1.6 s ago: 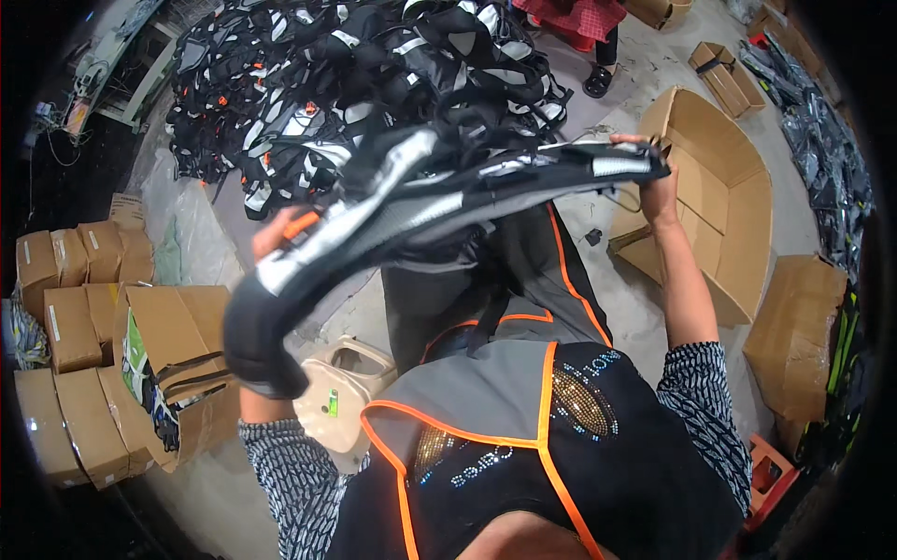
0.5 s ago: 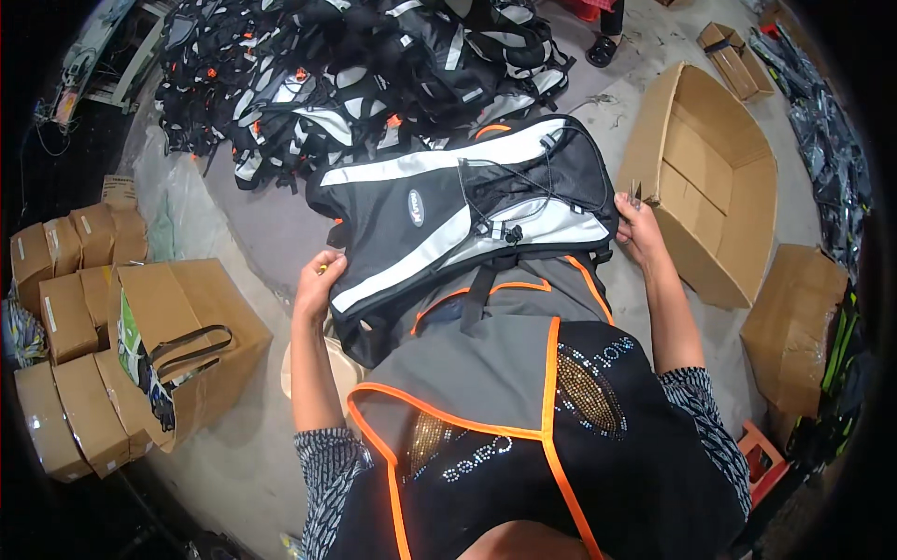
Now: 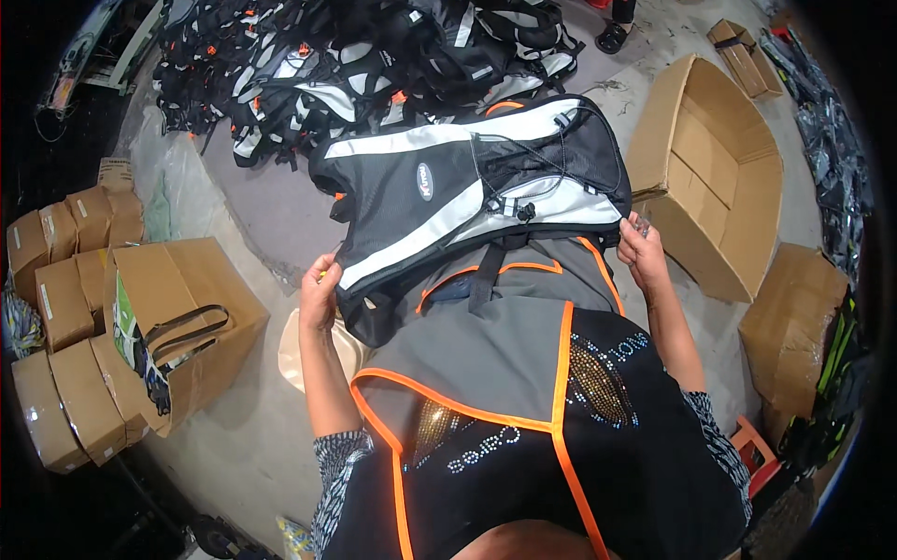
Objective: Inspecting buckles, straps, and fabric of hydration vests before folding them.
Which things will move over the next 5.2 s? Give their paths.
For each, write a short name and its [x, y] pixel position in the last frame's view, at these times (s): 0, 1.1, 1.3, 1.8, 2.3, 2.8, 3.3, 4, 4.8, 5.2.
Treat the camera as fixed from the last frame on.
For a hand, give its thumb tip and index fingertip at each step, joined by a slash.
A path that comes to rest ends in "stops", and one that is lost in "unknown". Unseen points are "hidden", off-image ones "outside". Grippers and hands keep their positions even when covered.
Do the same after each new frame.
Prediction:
black and white hydration vest: [474, 193] [471, 199] [482, 187] [479, 186] [461, 187] [460, 187] [459, 186] [471, 184] [710, 164] [626, 195]
metal thread snips: [642, 224] [632, 235] [643, 202] [633, 196] [574, 233] [543, 239] hidden hidden hidden hidden
small yellow lighter: [321, 276] [317, 270] [314, 262] [319, 263] [337, 264] [342, 265] [341, 279] [325, 291] [313, 228] [318, 228]
left hand: [339, 268]/[342, 261] [338, 274]/[338, 254] [334, 266]/[334, 246] [340, 265]/[340, 247] [363, 272]/[357, 240] [368, 276]/[359, 242] [371, 297]/[358, 250] [349, 299]/[339, 258] [324, 227]/[326, 218] [332, 225]/[332, 215]
right hand: [623, 223]/[625, 224] [617, 235]/[614, 235] [626, 201]/[620, 200] [617, 193]/[614, 191] [560, 242]/[543, 245] [529, 221]/[511, 230] [521, 209]/[513, 215] [531, 201]/[534, 208] [713, 230]/[705, 233] [610, 199]/[610, 208]

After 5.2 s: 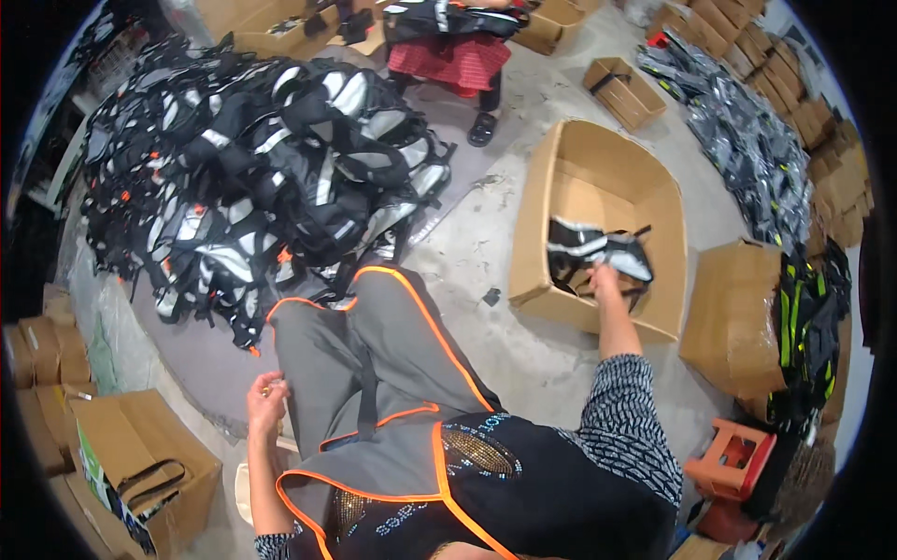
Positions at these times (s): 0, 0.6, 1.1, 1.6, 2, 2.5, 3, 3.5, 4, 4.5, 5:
black and white hydration vest: [600, 255] [590, 274] stops
black and white hydration vest: [404, 161] [404, 161] [404, 161] [370, 153] [417, 123] [451, 115] [462, 191] [343, 365] [328, 356] [336, 357] [347, 369]
metal thread snips: hidden hidden hidden hidden hidden [500, 14] hidden [358, 255] [336, 335] [396, 312] [453, 290]
small yellow lighter: [265, 392] [289, 387] [303, 380] [297, 383] [302, 382] [294, 373] [255, 354] hidden hidden hidden hidden
left hand: [281, 386]/[279, 374] [304, 382]/[300, 372] [309, 375]/[305, 365] [305, 374]/[302, 365] [307, 373]/[304, 367] [306, 371]/[303, 363] [291, 379]/[246, 293] [274, 456]/[269, 443] [282, 479]/[277, 463] [300, 488]/[288, 465] [305, 491]/[296, 468]
right hand: [592, 264]/[592, 274] [542, 266]/[545, 266] [402, 172]/[416, 151] [347, 196]/[346, 192] [424, 96]/[428, 93] [474, 49]/[469, 40] outside [236, 289]/[207, 277] [347, 346]/[332, 333] [403, 292]/[417, 271] [438, 306]/[444, 308]

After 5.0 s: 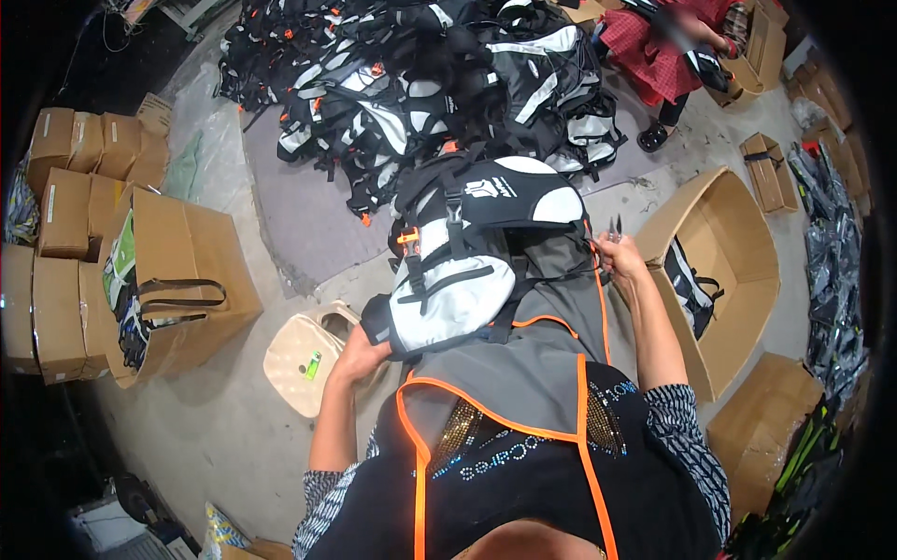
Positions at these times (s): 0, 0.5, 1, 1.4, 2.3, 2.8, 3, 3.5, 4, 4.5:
black and white hydration vest: [476, 252] [472, 247] [474, 252] [491, 248] [493, 251] [487, 246] [492, 245] [501, 245] [499, 247] [499, 239]
metal thread snips: [615, 228] [606, 209] [602, 206] [661, 256] [573, 259] [515, 262] [520, 265] [515, 310] [518, 307] [567, 186]
small yellow lighter: hidden hidden hidden hidden [419, 306] [421, 305] [406, 304] [380, 256] [421, 210] [414, 201]
left hand: [398, 343]/[398, 318] [398, 345]/[399, 319] [401, 338]/[401, 313] [394, 333]/[391, 310] [438, 310]/[425, 301] [432, 307]/[427, 309] [415, 304]/[411, 305] [399, 253]/[400, 252] [400, 182]/[409, 184] [402, 170]/[411, 169]
right hand: [596, 235]/[600, 239] [588, 222]/[588, 218] [593, 224]/[587, 219] [637, 268]/[632, 259] [587, 266]/[580, 249] [506, 283]/[517, 278] [513, 286]/[522, 282] [518, 308]/[516, 302] [526, 313]/[519, 305] [554, 200]/[542, 167]

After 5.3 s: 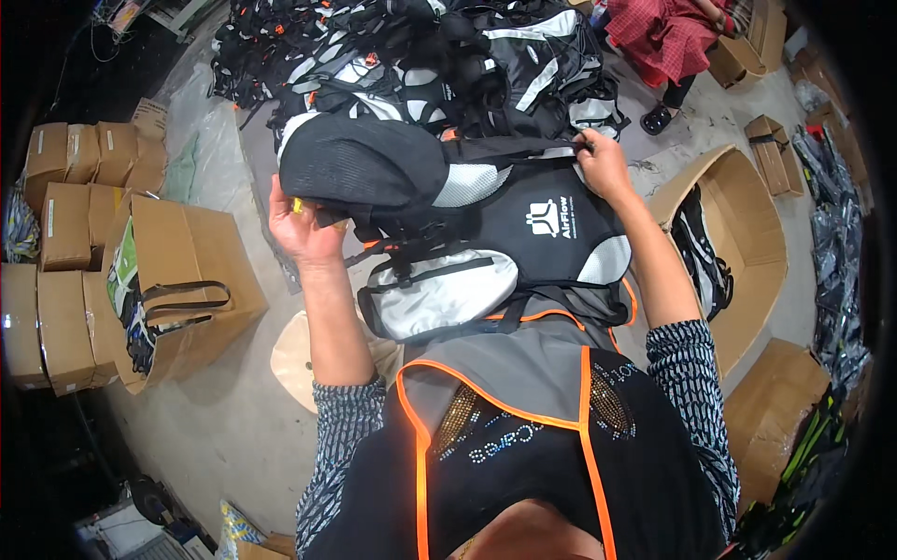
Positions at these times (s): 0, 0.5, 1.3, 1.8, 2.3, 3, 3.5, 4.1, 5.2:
black and white hydration vest: [469, 224] [505, 230] [512, 234] [512, 229] [508, 235] [500, 232] [506, 233] [508, 222] [511, 244]
metal thread snips: [623, 190] [647, 199] [641, 230] [591, 239] [522, 252] [626, 254] [672, 256] [644, 218] [664, 253]
small yellow lighter: [299, 206] [339, 234] hidden hidden hidden hidden hidden hidden [360, 268]
left hand: [280, 186]/[291, 175] [330, 208]/[336, 211] [365, 219]/[373, 221] [386, 217]/[396, 221] [388, 223]/[397, 227] [379, 224]/[387, 228] [379, 215]/[390, 218] [383, 200]/[393, 194] [383, 281]/[387, 270]
right hand: [584, 156]/[578, 144] [644, 200]/[641, 186] [630, 232]/[634, 216] [611, 254]/[619, 234] [529, 255]/[521, 244] [577, 255]/[577, 250] [661, 259]/[662, 252] [624, 226]/[626, 224] [642, 257]/[642, 238]

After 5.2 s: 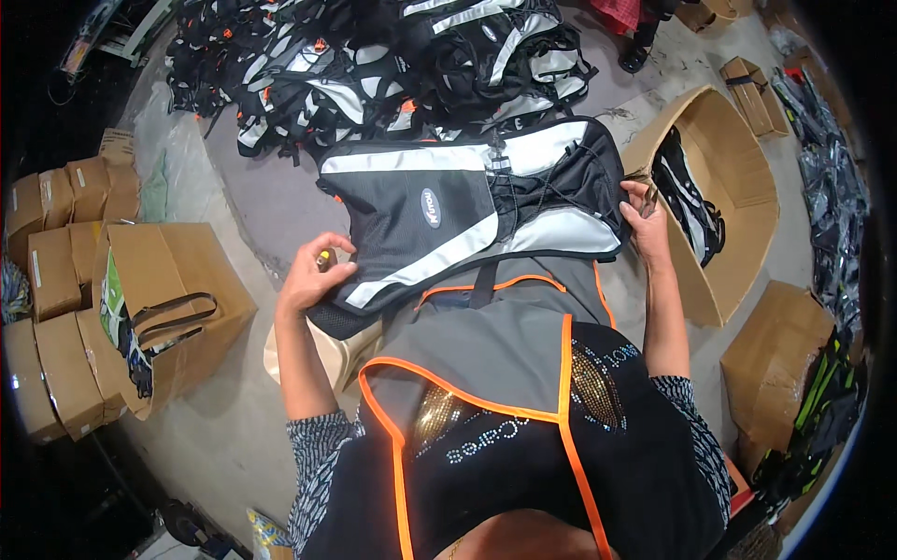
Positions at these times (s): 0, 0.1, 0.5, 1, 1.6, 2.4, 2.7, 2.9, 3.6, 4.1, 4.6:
black and white hydration vest: [476, 210] [478, 210] [470, 207] [480, 200] [473, 201] [460, 202] [483, 200] [486, 201] [496, 193] [487, 192] [481, 189]
metal thread snips: [649, 202] [647, 205] [633, 204] [642, 209] [643, 212] [644, 217] [646, 217] [649, 216] [650, 215] [644, 211] [630, 207]
small yellow lighter: [324, 258] [337, 256] [351, 256] [368, 246] [389, 251] [302, 276] [377, 254] [398, 248] [462, 229] [451, 229] [439, 229]
left hand: [349, 267]/[351, 255] [355, 270]/[354, 255] [365, 269]/[361, 255] [394, 249]/[374, 221] [396, 247]/[391, 243] [317, 256]/[307, 251] [401, 244]/[390, 230] [471, 240]/[468, 210] [465, 234]/[470, 214] [458, 230]/[465, 210] [441, 228]/[453, 202]

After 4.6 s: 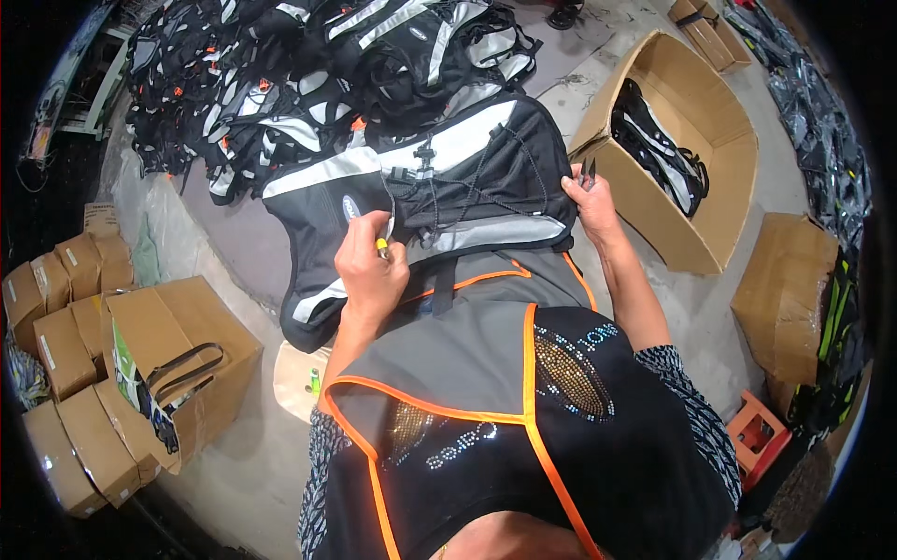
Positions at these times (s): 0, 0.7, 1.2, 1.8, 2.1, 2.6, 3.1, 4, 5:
black and white hydration vest: [421, 196] [393, 202] [386, 192] [382, 199] [399, 191] [393, 192] [395, 199] [387, 216] [384, 208]
metal thread snips: [586, 174] [565, 214] [491, 208] hidden hidden hidden hidden hidden hidden
small yellow lighter: [381, 246] [397, 207] [420, 185] [322, 289] [283, 337] [318, 315] [314, 317] [292, 359] [282, 323]
left hand: [385, 244]/[387, 218] [400, 210]/[396, 182] [413, 181]/[404, 166] [389, 254]/[380, 234] [312, 326]/[299, 305] [334, 316]/[333, 311] [336, 310]/[334, 313] [314, 365]/[313, 358] [296, 320]/[303, 323]
right hand: [564, 182]/[563, 176] [535, 225]/[525, 225] [466, 219]/[458, 221] [464, 205]/[459, 207] [466, 203]/[466, 212] [474, 204]/[478, 212] [482, 204]/[481, 203] [488, 197]/[489, 201] [507, 185]/[512, 200]

